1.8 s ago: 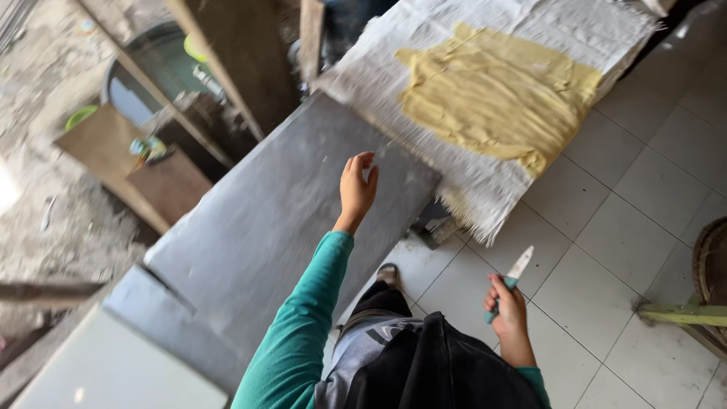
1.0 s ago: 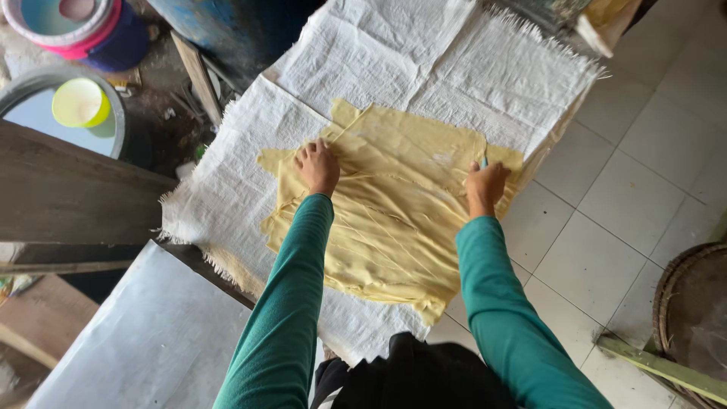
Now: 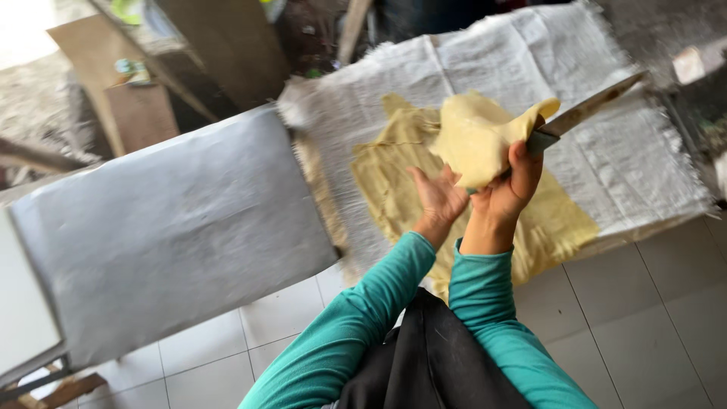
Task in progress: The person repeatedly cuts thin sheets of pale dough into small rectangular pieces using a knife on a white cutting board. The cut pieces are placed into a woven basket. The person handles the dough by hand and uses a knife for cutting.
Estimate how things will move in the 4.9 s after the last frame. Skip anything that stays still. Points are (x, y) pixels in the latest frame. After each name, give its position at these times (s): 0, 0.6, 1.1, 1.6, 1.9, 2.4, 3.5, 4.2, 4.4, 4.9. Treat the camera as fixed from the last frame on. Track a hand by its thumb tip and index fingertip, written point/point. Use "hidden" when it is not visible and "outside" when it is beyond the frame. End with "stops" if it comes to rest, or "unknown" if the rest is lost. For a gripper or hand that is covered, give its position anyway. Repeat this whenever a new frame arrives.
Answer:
knife with teal handle: (570, 118) (187, 255) outside (63, 294) (82, 295) (93, 292) (22, 265) outside outside outside
short pale dough sheet: (479, 136) (112, 362) outside outside (20, 328) (17, 316) outside outside stops
left hand: (407, 165)/(464, 149) (71, 376)/(82, 358) outside outside outside outside outside outside outside outside
right hand: (519, 148)/(521, 121) (67, 356)/(78, 350) outside (55, 300)/(61, 294) (76, 302)/(84, 298) (84, 305)/(102, 295) (22, 281)/(27, 278) outside outside outside

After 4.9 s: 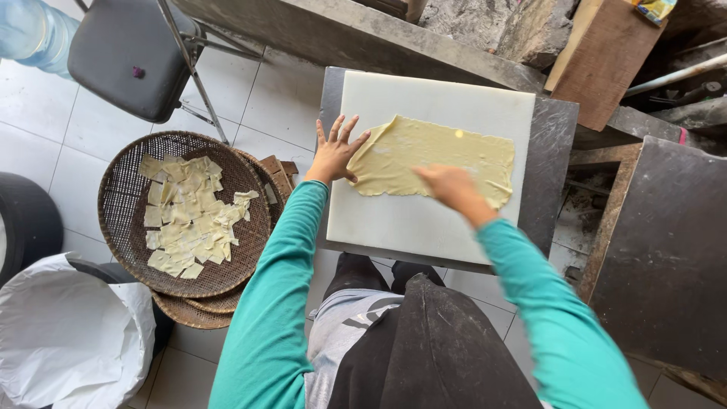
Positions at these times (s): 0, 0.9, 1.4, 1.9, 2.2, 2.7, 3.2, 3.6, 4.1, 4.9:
knife with teal handle: (413, 170) (389, 131) (401, 188) (407, 234) (461, 130) (502, 136) (518, 243) (539, 227) (299, 168) (511, 219)
short pale dough sheet: (432, 160) (432, 160) (432, 160) (432, 160) (432, 160) (432, 160) (432, 160) (441, 171) (228, 217) (179, 241)
white cutting board: (431, 166) (431, 166) (431, 166) (431, 166) (431, 166) (431, 166) (431, 166) (436, 171) (254, 210) (407, 157)
left hand: (352, 187)/(368, 135) (373, 155)/(376, 129) (385, 159)/(382, 131) (409, 158)/(407, 131) (442, 160)/(441, 133) (476, 157)/(481, 130) (423, 163)/(412, 138) (343, 198)/(334, 205) (201, 321)/(217, 321) (310, 202)/(313, 209)
right hand: (430, 179)/(417, 171) (393, 149)/(397, 129) (402, 210)/(408, 190) (405, 251)/(413, 229) (452, 149)/(462, 130) (490, 158)/(498, 140) (493, 244)/(512, 234) (520, 223)/(522, 224) (308, 180)/(301, 165) (498, 208)/(510, 209)

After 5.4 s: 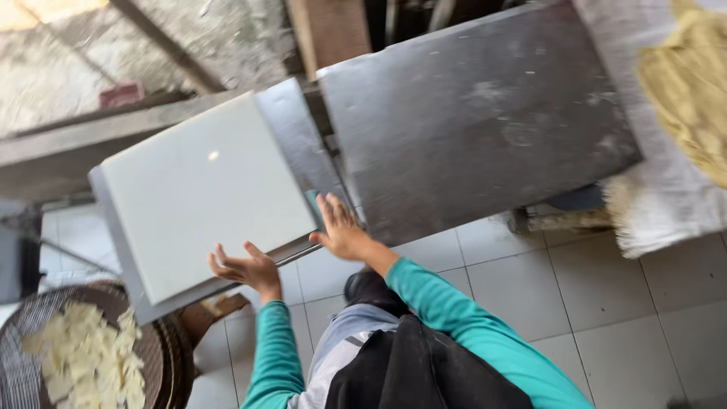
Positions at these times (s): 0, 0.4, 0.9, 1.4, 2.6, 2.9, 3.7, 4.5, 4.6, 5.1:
knife with teal handle: (315, 204) (318, 137) (318, 137) (318, 137) (318, 137) (318, 137) (318, 137) (318, 137) (327, 171) (235, 148)
long pale dough sheet: hidden (726, 82) (726, 82) outside outside outside (334, 154) (256, 151) (260, 158) (248, 156)
left hand: (248, 243)/(216, 245) (543, 81)/(547, 64) (682, 46)/(687, 26) outside outside (707, 8)/outside (167, 255)/(173, 228) (157, 215)/(162, 207) (157, 223)/(173, 209) (157, 209)/(162, 201)
right hand: (310, 237)/(321, 195) (663, 93)/(674, 82) outside outside outside outside (413, 16)/(406, 18) (337, 158)/(346, 139) (344, 175)/(355, 160) (261, 159)/(266, 157)

